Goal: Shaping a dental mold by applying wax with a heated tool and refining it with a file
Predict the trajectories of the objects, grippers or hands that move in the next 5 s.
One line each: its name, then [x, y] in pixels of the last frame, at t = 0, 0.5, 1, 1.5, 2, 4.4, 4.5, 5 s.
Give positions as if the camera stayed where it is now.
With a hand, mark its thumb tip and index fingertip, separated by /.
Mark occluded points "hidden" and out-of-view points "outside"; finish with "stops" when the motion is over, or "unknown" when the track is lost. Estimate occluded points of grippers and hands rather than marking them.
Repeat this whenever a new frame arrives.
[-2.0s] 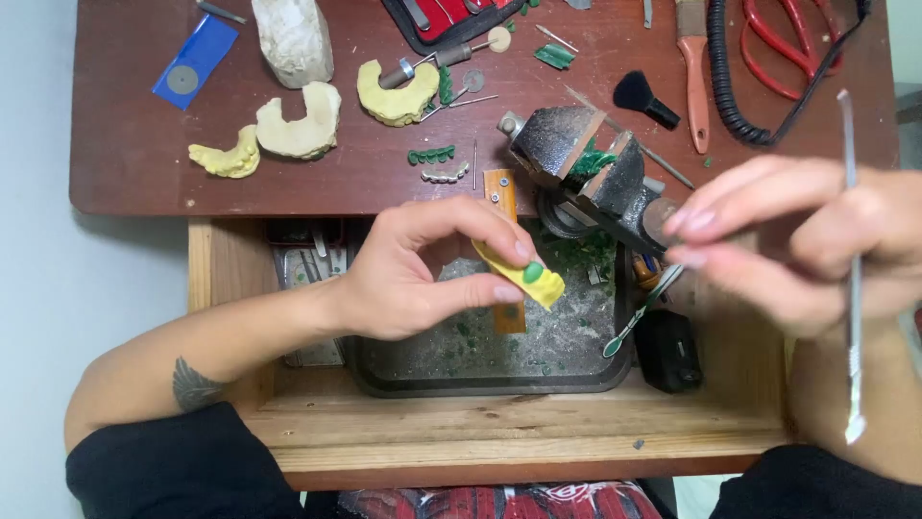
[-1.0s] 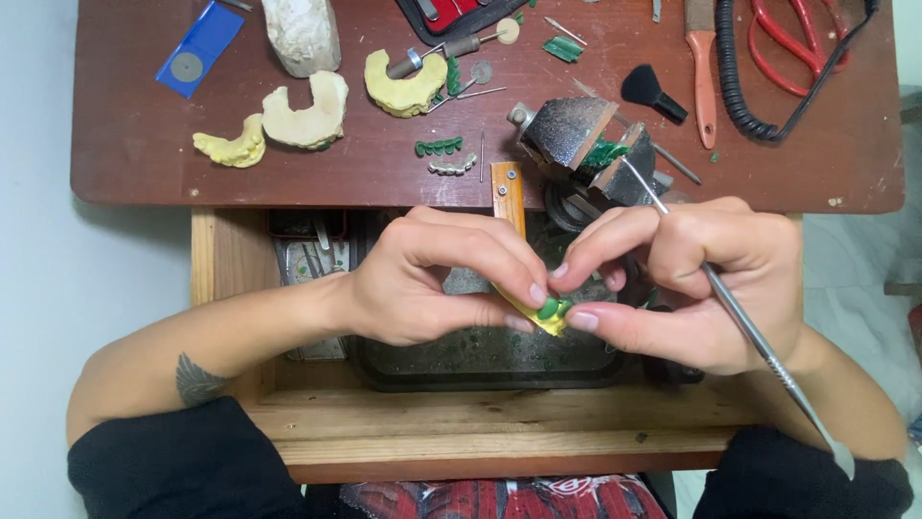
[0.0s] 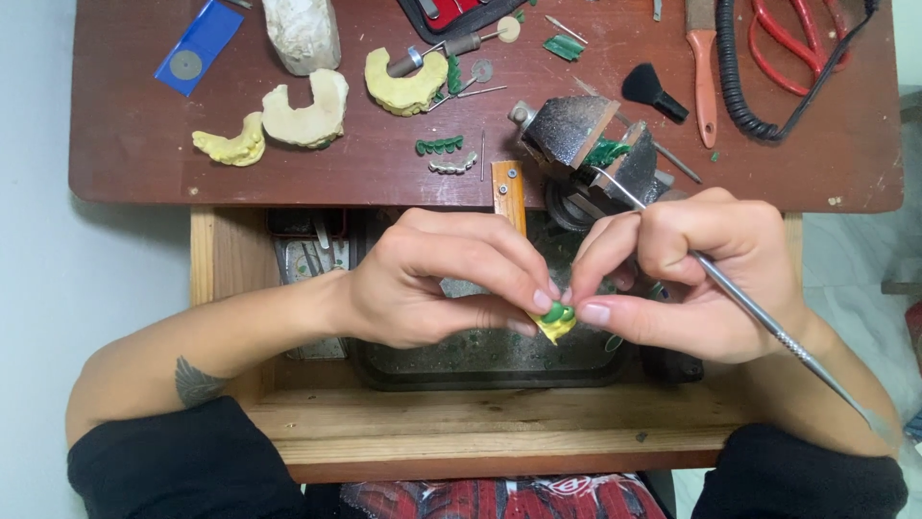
yellow dental mold: [553, 323] [550, 316] [548, 300] [550, 304] [556, 326] [499, 276] [507, 290] [521, 306]
metal wax carving tool: [749, 307] [744, 313] [721, 320] [713, 348] [710, 352] hidden hidden hidden
small green wax tooth piece: [565, 311] [557, 303] [555, 294] [544, 300] [550, 315] [527, 249] [535, 262] [553, 302]
left hand: [534, 331]/[547, 307] [534, 325]/[547, 292] [529, 308]/[534, 282] [525, 332]/[515, 308] [528, 346]/[522, 316] [505, 313]/[512, 227] [510, 310]/[516, 239] [513, 345]/[532, 266]
right hand: [586, 310]/[705, 281] [581, 310]/[714, 289] [567, 341]/[703, 307] [562, 341]/[662, 343] [556, 361]/[674, 350] unknown

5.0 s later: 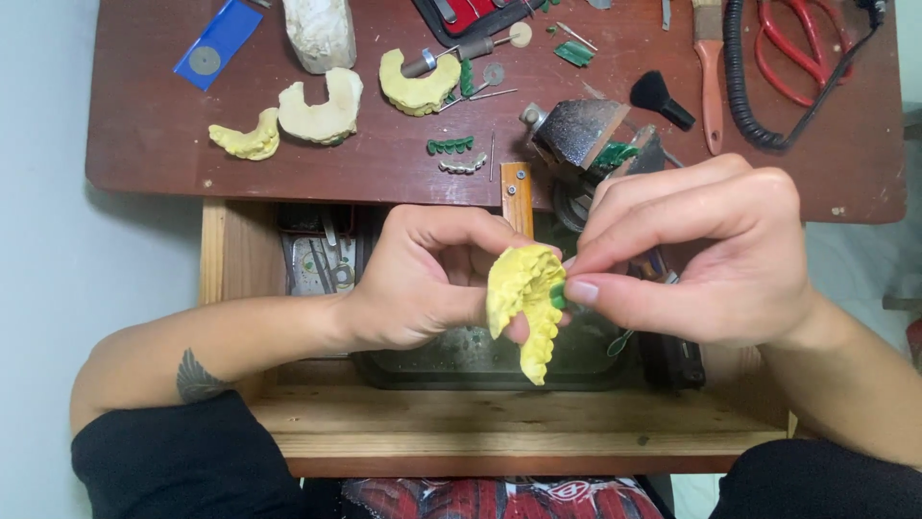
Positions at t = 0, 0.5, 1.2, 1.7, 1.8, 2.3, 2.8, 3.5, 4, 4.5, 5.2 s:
yellow dental mold: [527, 300] [536, 309] [538, 316] [539, 318] [540, 323] [524, 344] [524, 338] [489, 277] [495, 283] [485, 252] [487, 252]
small green wax tooth piece: [559, 296] [557, 297] [559, 303] [558, 305] [559, 308] [561, 297] [558, 291] [550, 285] [553, 281] [539, 257] [542, 255]
left hand: [519, 337]/[539, 261] [523, 327]/[537, 262] [522, 335]/[543, 268] [523, 341]/[541, 273] [522, 343]/[540, 275] [539, 345]/[537, 285] [542, 341]/[529, 290] [524, 305]/[524, 237] [526, 296]/[530, 248] [517, 269]/[502, 176] [517, 270]/[501, 177]
right hand: [561, 286]/[572, 273] [551, 280]/[576, 284] [557, 291]/[573, 286] [551, 289]/[584, 294] [553, 294]/[579, 295] [559, 307]/[571, 281] [551, 300]/[563, 277] [549, 302]/[563, 272] [567, 304]/[565, 277] [864, 269]/[877, 274] [818, 253]/[814, 240]

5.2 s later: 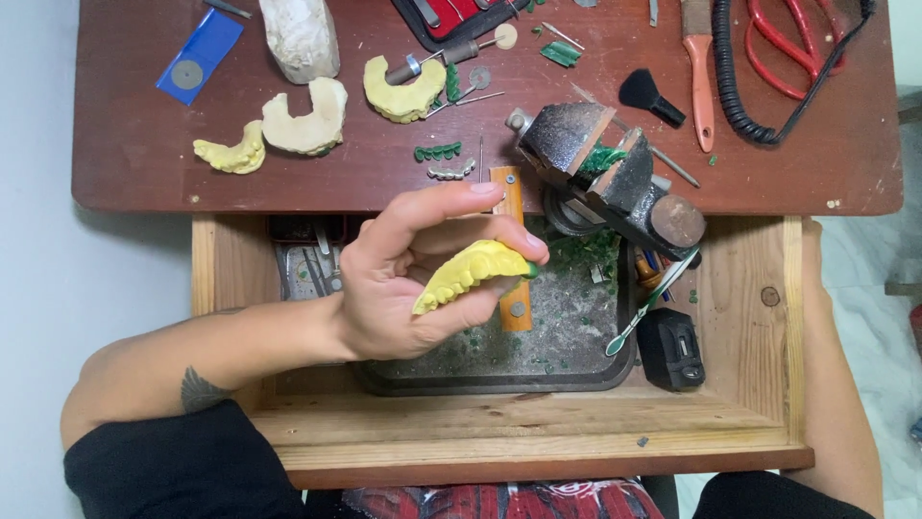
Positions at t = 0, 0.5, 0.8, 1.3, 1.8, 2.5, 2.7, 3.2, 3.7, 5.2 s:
yellow dental mold: [475, 268] [479, 243] [475, 237] [474, 235] [485, 227] [488, 223] [490, 226] [489, 233] [490, 252] [488, 261]
green and blue soldering iron: hidden hidden hidden [873, 312] [848, 288] [780, 223] [780, 221] [775, 220] [749, 279] [731, 288]
small green wax tooth piece: [532, 270] [529, 255] [526, 249] [528, 252] [532, 244] [533, 238] [535, 241] [534, 247] [537, 270] [536, 276]
left hand: [508, 284]/[486, 193] [506, 259]/[488, 208] [505, 252]/[485, 207] [506, 257]/[490, 191] [517, 250]/[504, 191] [516, 249]/[513, 193] [517, 252]/[514, 191] [517, 255]/[513, 202] [519, 277]/[515, 220] [520, 283]/[509, 229]
right hand: [817, 245]/[813, 232] [780, 257]/[781, 246] [771, 261]/[773, 250] [860, 298]/[863, 292] unknown

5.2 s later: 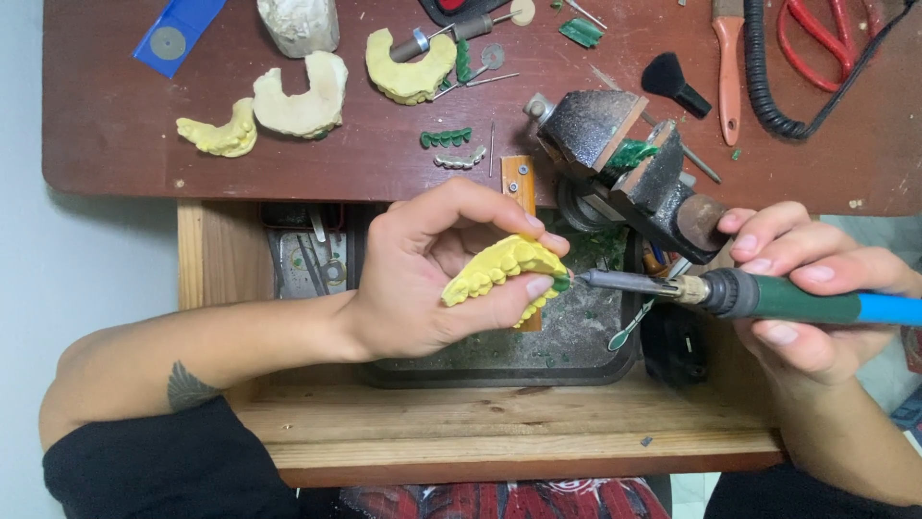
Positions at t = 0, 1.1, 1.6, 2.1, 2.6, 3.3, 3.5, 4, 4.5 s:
yellow dental mold: [507, 265] [506, 265] [506, 267] [505, 265] [512, 217] [511, 220] [511, 217] [512, 225] [507, 228]
green and blue soldering iron: [761, 296] [761, 297] [764, 298] [783, 291] [820, 236] [797, 230] [799, 231] [832, 226] [829, 226]
small green wax tooth piece: [560, 284] [560, 284] [561, 285] [559, 284] [559, 234] [558, 230] [558, 228] [558, 232] [549, 240]
left hand: [541, 290]/[533, 231] [544, 290]/[532, 233] [544, 291]/[531, 234] [542, 290]/[531, 230] [533, 239]/[533, 187] stops
right hand: [765, 325]/[807, 282] [762, 328]/[808, 285] [767, 329]/[811, 287] [793, 323]/[839, 275] [844, 273]/[882, 227] [812, 259]/[860, 227] [815, 262]/[864, 228] [849, 258]/[899, 219] [848, 263]/[893, 221]

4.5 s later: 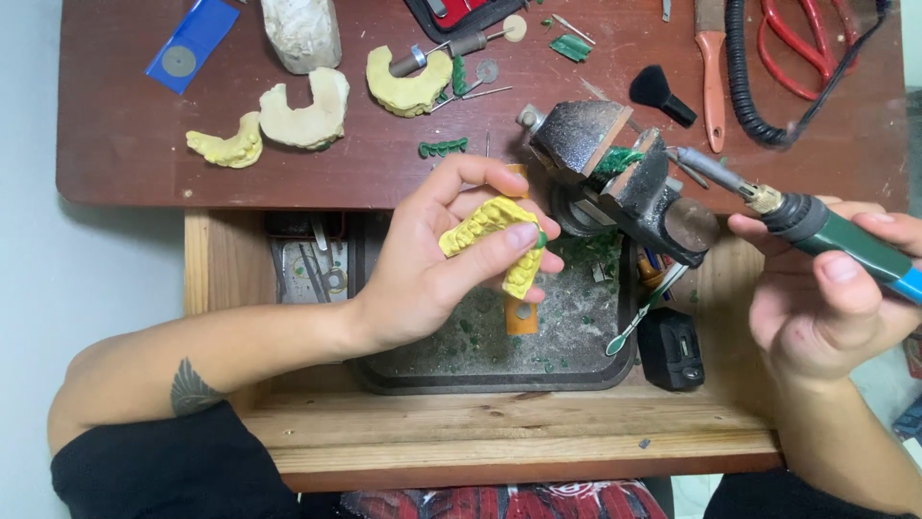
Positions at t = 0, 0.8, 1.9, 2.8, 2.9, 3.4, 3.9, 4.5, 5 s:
yellow dental mold: [500, 229] [519, 262] [549, 296] [528, 332] [532, 332] [526, 311] [526, 310] [527, 318] [525, 290]
green and blue soldering iron: [810, 226] [806, 236] [804, 244] [794, 245] stops
small green wax tooth piece: [540, 239] [560, 257] [591, 276] [553, 293] [552, 293] [552, 278] [548, 275] [547, 286] [553, 260]
left hand: [527, 238]/[522, 196] [535, 273]/[547, 228] [548, 328]/[558, 241] [556, 343]/[540, 278] [559, 343]/[539, 280] [548, 341]/[546, 262] [541, 345]/[536, 259] [542, 361]/[540, 272] [542, 330]/[534, 242]
right hand: [829, 261]/[869, 220] [827, 270]/[861, 227] [823, 275]/[860, 233] [815, 276]/[845, 236] stops

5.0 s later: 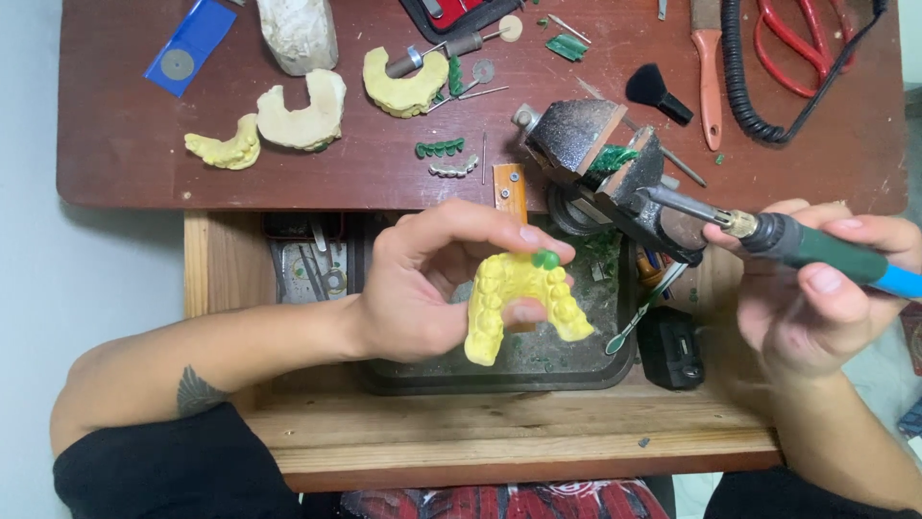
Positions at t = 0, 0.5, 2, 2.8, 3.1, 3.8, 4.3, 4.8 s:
yellow dental mold: [520, 290] [515, 231] [524, 281] [525, 295] [527, 290] [527, 296] stops
green and blue soldering iron: [789, 241] [782, 238] [778, 237] [757, 289] [745, 294] stops
small green wax tooth piece: [547, 259] [553, 216] [555, 258] [555, 268] [554, 260] [553, 266] stops
left hand: [538, 329]/[529, 242] [531, 247]/[546, 194] [541, 325]/[549, 244] [546, 338]/[546, 259] [545, 327]/[545, 248] stops
right hand: [809, 270]/[842, 230] [783, 258]/[825, 231] [778, 256]/[821, 229] [758, 318]/[790, 273] [748, 322]/[781, 279] [742, 320]/[771, 276] stops

